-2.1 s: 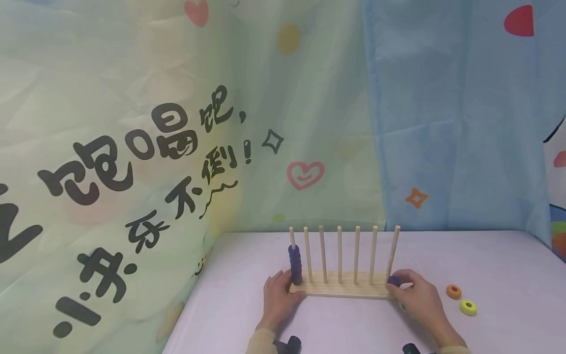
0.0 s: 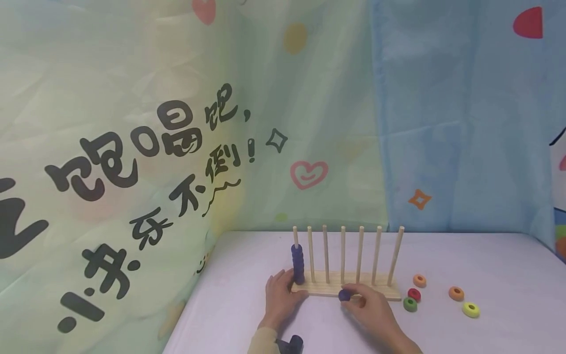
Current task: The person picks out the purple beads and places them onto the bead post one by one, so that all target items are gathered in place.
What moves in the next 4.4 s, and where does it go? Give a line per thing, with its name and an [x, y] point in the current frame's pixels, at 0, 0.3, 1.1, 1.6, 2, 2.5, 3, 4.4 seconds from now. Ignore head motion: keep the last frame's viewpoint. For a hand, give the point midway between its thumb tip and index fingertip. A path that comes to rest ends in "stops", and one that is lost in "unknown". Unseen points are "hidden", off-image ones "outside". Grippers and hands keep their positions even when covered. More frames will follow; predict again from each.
purple bead: [345, 295] [340, 297] [327, 280] [321, 262] [317, 252] [309, 240] [299, 228] [295, 244]
right hand: [348, 292] [343, 293] [331, 276] [325, 260] [321, 250] [316, 239] [304, 227] [303, 230]

